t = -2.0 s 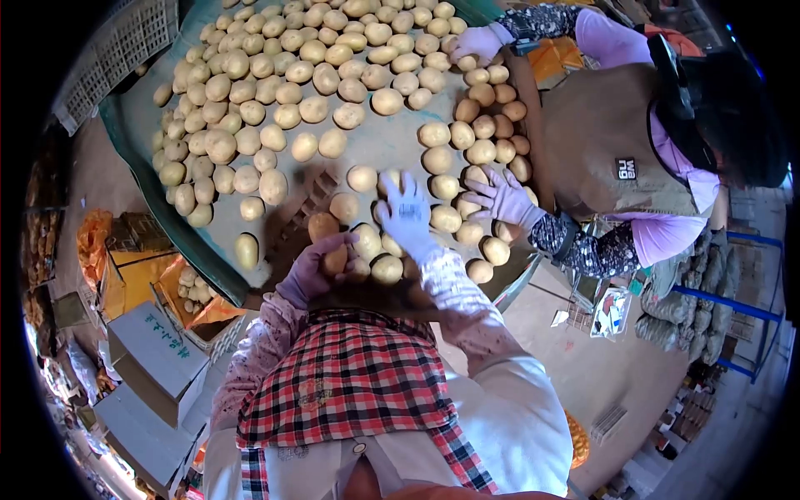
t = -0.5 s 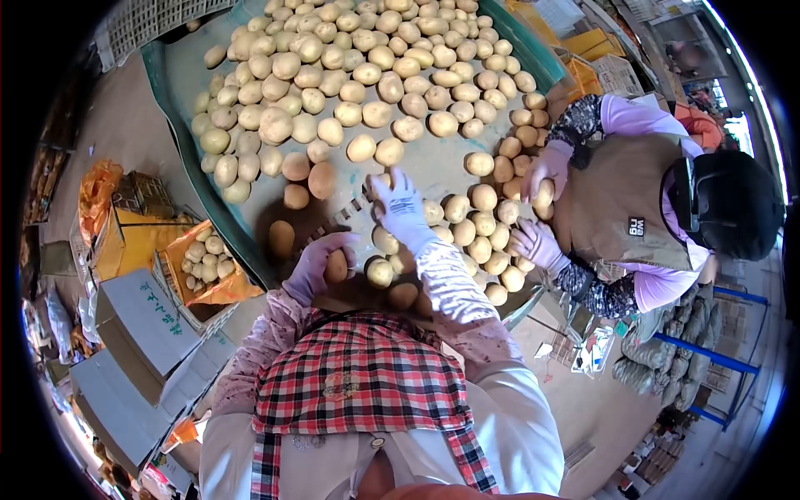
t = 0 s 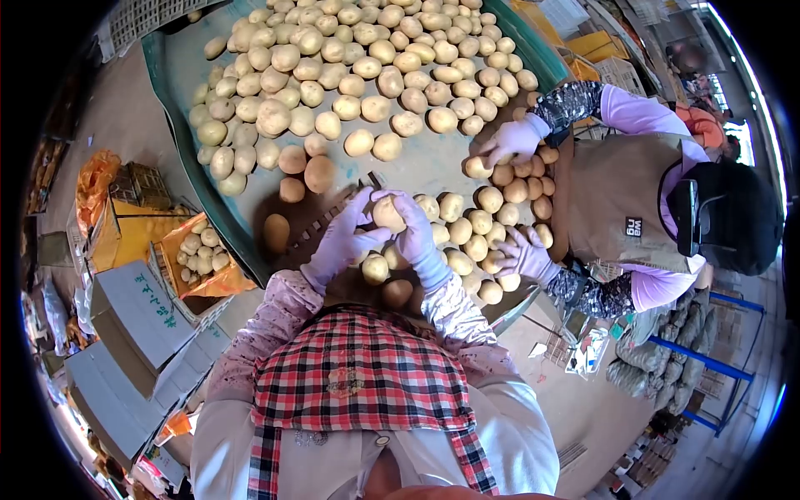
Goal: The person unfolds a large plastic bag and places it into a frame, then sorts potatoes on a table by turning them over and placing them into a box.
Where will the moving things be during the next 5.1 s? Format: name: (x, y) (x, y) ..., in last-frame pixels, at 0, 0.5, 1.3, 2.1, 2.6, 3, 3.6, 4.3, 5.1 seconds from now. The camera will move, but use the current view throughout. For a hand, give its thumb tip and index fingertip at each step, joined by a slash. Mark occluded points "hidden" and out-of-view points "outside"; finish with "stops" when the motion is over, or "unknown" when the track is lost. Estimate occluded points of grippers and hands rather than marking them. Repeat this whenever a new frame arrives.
oval yellow potato: hidden hidden (356, 291) (317, 265) (244, 282) (160, 320) (144, 303) (195, 264) (289, 264)
round yellow potato: (389, 214) (389, 233) (376, 250) (317, 231) (241, 247) (145, 321) hidden hidden hidden
round yellow potato: hidden hidden hidden hidden hidden hidden hidden (345, 155) (307, 151)
left hand: (388, 231)/(386, 195) (391, 258)/(389, 218) (348, 238)/(386, 249) (293, 230)/(323, 225) (206, 258)/(238, 234) (138, 338)/(140, 312) (135, 315)/(136, 293) (180, 261)/(185, 244) (278, 244)/(293, 236)
right hand: (397, 202)/(380, 195) (379, 229)/(387, 209) (399, 227)/(382, 217) (328, 263)/(330, 242) (277, 216)/(262, 198) (322, 231)/(322, 215) (357, 262)/(341, 238) (344, 226)/(339, 212) (313, 162)/(301, 140)

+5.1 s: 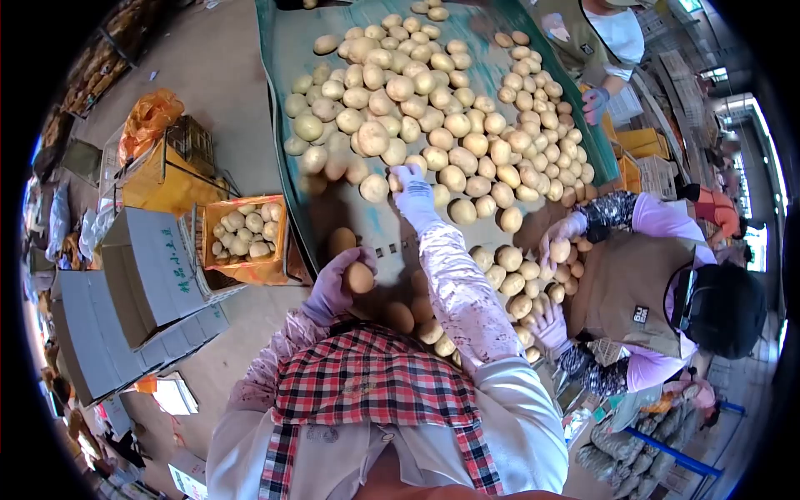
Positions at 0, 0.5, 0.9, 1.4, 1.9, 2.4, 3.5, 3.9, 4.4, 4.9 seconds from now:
oval yellow potato: (359, 278) (372, 267) (364, 278) (360, 274) (348, 333) (345, 362) hidden hidden hidden hidden
round yellow potato: (398, 181) (384, 233) (387, 254) (383, 252) (359, 305) (351, 337) hidden hidden hidden hidden
greenish oval potato: (341, 241) (341, 241) (341, 241) (341, 241) (341, 241) (341, 241) (346, 250) (391, 291) stops
oval yellow potato: hidden hidden hidden hidden hidden hidden hidden hidden (423, 162) (423, 260)
left hand: (355, 257)/(369, 253) (380, 240)/(385, 223) (371, 244)/(382, 232) (364, 259)/(368, 233) (342, 290)/(367, 300) (335, 328)/(356, 321) (276, 271)/(284, 254) (361, 227)/(354, 206) (413, 255)/(411, 231) (415, 243)/(429, 261)
right hand: (397, 193)/(393, 169) (398, 246)/(395, 216) (395, 269)/(393, 227) (383, 277)/(385, 229) (380, 283)/(366, 277) (384, 302)/(373, 300) (341, 258)/(343, 248) (396, 188)/(401, 169) (423, 150)/(430, 132) (424, 246)/(430, 240)

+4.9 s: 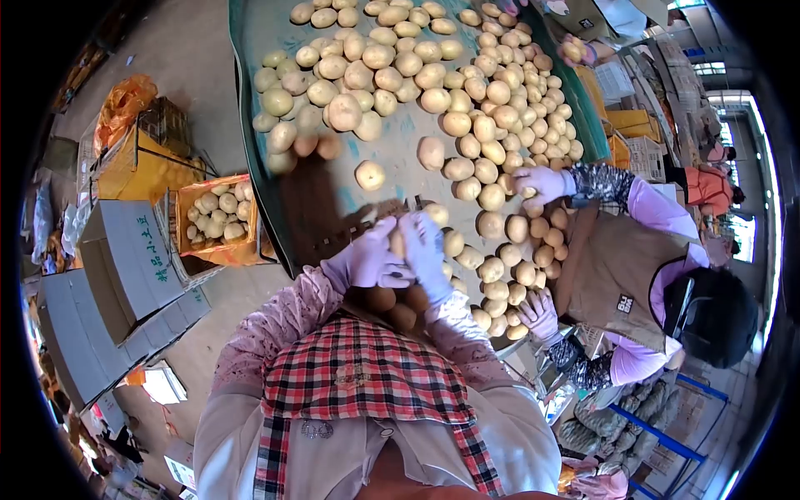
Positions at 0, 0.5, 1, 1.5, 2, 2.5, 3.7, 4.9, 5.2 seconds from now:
oval yellow potato: (399, 241) (355, 259) (359, 279) (331, 299) (257, 266) (346, 276) (263, 303) hidden hidden
oval yellow potato: hidden (412, 235) (415, 252) (351, 269) hidden hidden hidden hidden hidden
round potato with dark spot: (370, 175) (370, 175) (370, 175) (370, 175) (362, 174) (375, 237) (257, 259) hidden hidden
left hand: (389, 223)/(405, 241) (353, 253)/(369, 241) (373, 288)/(378, 266) (317, 260)/(354, 267) (235, 248)/(257, 227) (353, 257)/(364, 243) (221, 274)/(262, 250) (382, 289)/(377, 252) (386, 293)/(375, 269)
right hand: (400, 226)/(405, 220) (429, 234)/(431, 232) (399, 272)/(414, 235) (394, 251)/(382, 238) (362, 179)/(358, 166) (391, 222)/(370, 225) (377, 248)/(368, 241) (413, 292)/(416, 275) (393, 285)/(400, 261)

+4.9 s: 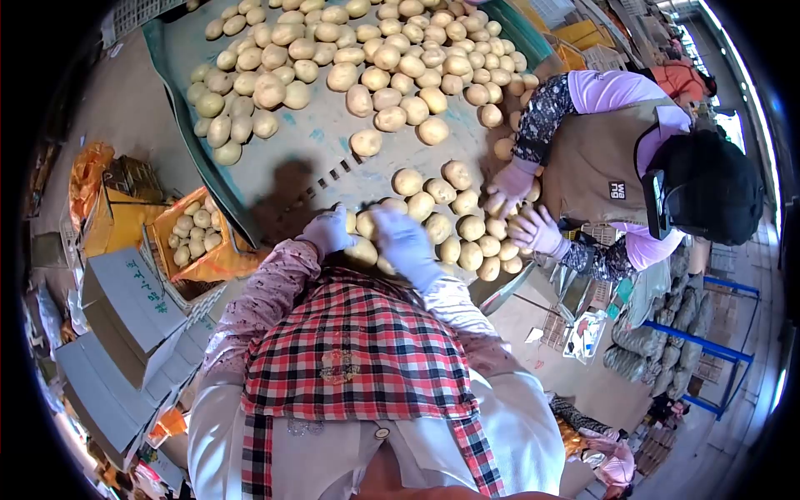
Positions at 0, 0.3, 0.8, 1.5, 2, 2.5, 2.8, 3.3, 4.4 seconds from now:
oblong yellow potato: (348, 222) (348, 224) (359, 223) (333, 241) (315, 238) (328, 243) (328, 250) hidden (306, 214)
round yellow potato: (408, 182) (408, 182) (404, 175) (349, 205) (334, 203) (346, 207) (340, 209) (320, 221) (302, 182)
left hand: (353, 242)/(339, 208) (356, 243)/(342, 225) (352, 225)/(363, 197) (328, 209)/(350, 204) (298, 202)/(332, 197) (310, 198)/(350, 201) (335, 223)/(346, 186) (335, 237)/(318, 194) (295, 182)/(307, 182)
right hand: (381, 232)/(379, 214) (360, 232)/(361, 207) (398, 185)/(405, 164) (393, 202)/(384, 188) (394, 218)/(408, 195) (410, 201)/(387, 192) (391, 222)/(394, 216) (353, 210)/(344, 206) (366, 139)/(369, 122)

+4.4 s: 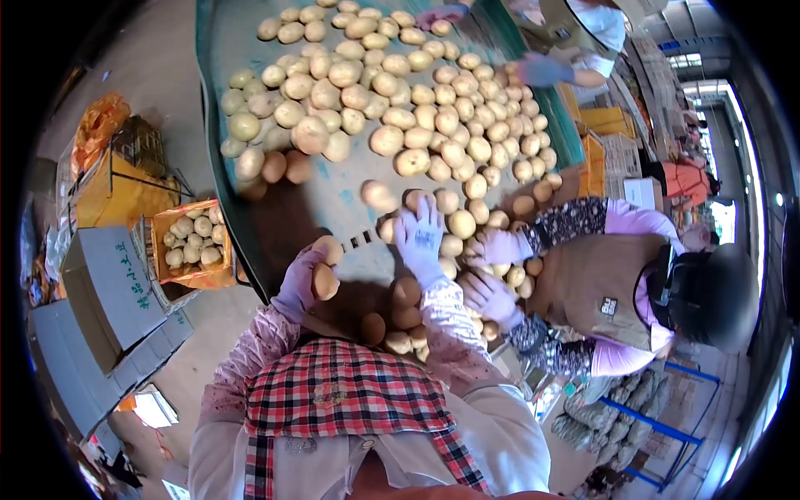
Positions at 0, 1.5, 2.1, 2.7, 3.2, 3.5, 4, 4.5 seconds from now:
oblong yellow potato: (325, 281) (353, 319) (345, 337) (340, 338) (347, 333) (345, 327) (248, 335) hidden
round yellow potato: (328, 250) (380, 285) (365, 306) (364, 305) (370, 305) (366, 309) (265, 296) (81, 316)
round yellow potato: hidden hidden (448, 310) (438, 269) (420, 288) (382, 295) (215, 324) hidden
left hand: (321, 248)/(330, 247) (363, 281)/(375, 263) (360, 309)/(370, 289) (352, 312)/(363, 281) (359, 302)/(376, 286) (366, 304)/(376, 290) (200, 293)/(243, 278) (79, 322)/(80, 295)
right hand: (396, 220)/(404, 203) (392, 271)/(382, 251) (373, 294)/(380, 288) (429, 270)/(446, 254) (441, 264)/(402, 258) (403, 284)/(392, 257) (352, 290)/(349, 274) (359, 281)/(356, 266)

